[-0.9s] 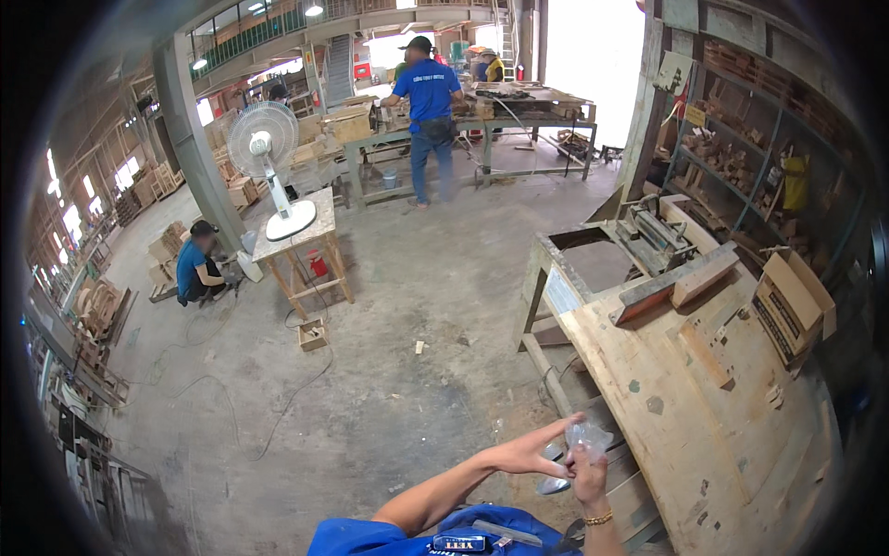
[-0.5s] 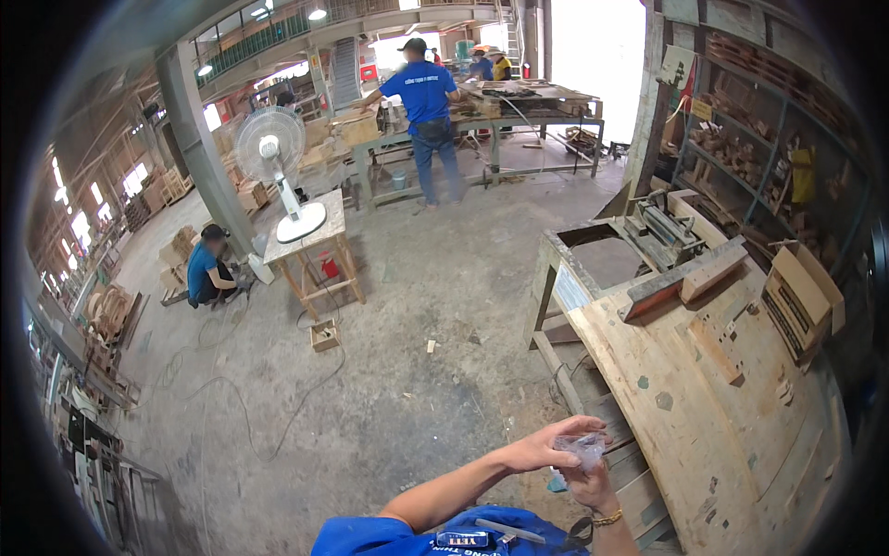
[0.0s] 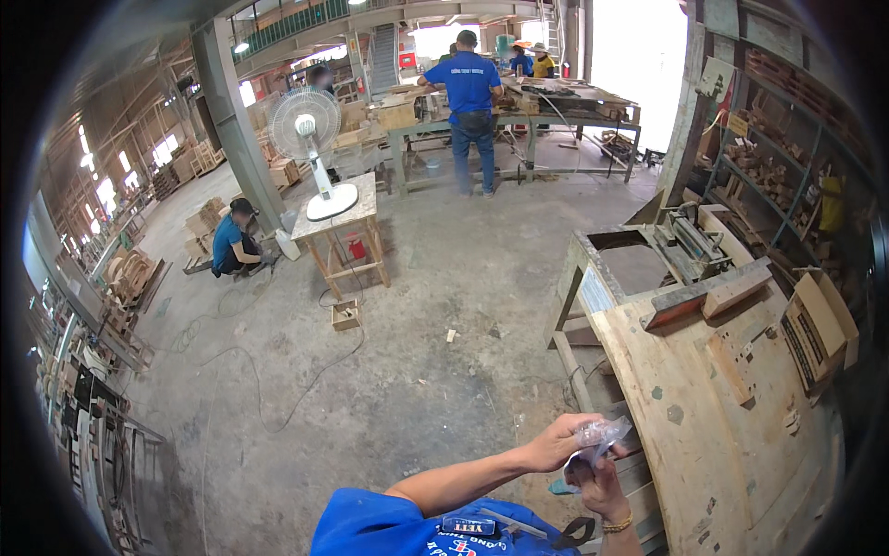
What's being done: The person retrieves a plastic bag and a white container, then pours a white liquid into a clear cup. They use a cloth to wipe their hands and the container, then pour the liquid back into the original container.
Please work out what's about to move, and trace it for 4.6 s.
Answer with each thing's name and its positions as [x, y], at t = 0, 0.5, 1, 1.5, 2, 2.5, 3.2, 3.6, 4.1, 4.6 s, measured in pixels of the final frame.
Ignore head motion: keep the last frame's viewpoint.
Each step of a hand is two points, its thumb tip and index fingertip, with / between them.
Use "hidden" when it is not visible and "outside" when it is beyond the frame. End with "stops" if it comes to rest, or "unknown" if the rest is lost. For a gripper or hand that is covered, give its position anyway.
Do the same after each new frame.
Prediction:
clear plastic bag: [599, 436] [591, 450] [568, 442] [617, 375] [602, 420] [605, 469] [611, 469] [589, 473] [594, 463] [578, 446]
small white bottle with yellow label: [574, 473] [568, 495] [582, 486] [593, 474] [594, 504] [594, 492] [586, 501] [579, 503] [575, 488] [571, 474]
left hand: [601, 436]/[616, 433] [590, 450]/[599, 456] [566, 426]/[584, 433] [625, 401]/[631, 419] [606, 427]/[613, 443] [611, 465]/[616, 466] [581, 473]/[594, 466] [580, 482]/[584, 482] [591, 469]/[595, 465] [569, 451]/[575, 444]
right hand: [574, 463]/[572, 469] [564, 488]/[564, 476] [587, 491]/[581, 494] [612, 445]/[598, 450] [611, 475]/[599, 477] [604, 472]/[603, 462] [600, 479]/[591, 480] [588, 480]/[586, 476] [596, 462]/[588, 459] [577, 458]/[584, 446]

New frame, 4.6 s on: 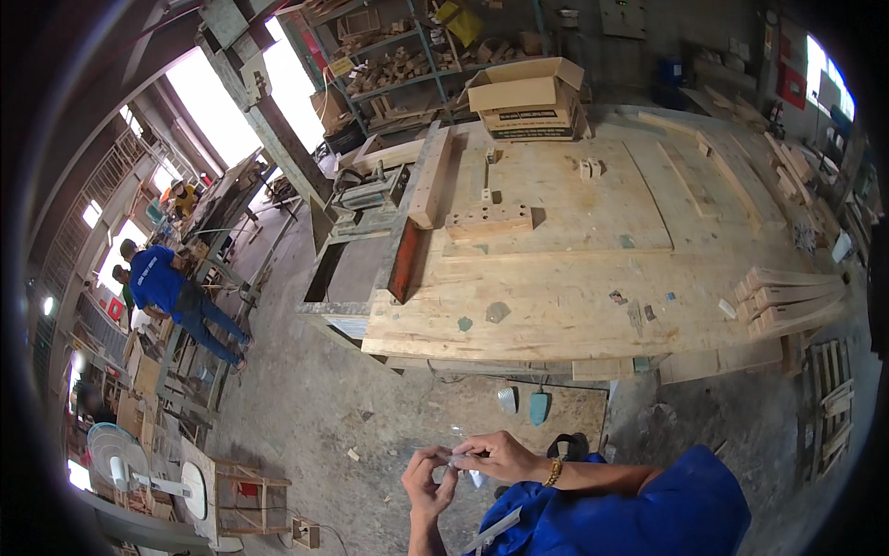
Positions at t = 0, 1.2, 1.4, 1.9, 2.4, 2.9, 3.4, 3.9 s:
clear plastic bag: [451, 459] [470, 438] [463, 443] [451, 459] [435, 476] [377, 494] [403, 401] hidden
small white bottle with yellow label: [476, 475] [482, 457] [489, 456] [477, 469] [481, 483] [463, 504] [413, 425] [458, 364]
left hand: [454, 466]/[447, 460] [467, 439]/[454, 431] [470, 455]/[456, 440] [443, 458]/[445, 459] [444, 464]/[451, 465] [378, 475]/[404, 485] [373, 406]/[399, 373] [424, 415]/[459, 341]
right hand: [460, 467]/[457, 450] [473, 437]/[459, 436] [470, 435]/[456, 433] [459, 460]/[449, 450] [458, 473]/[455, 463] [462, 494]/[454, 486] [430, 422]/[425, 399] [466, 380]/[468, 306]

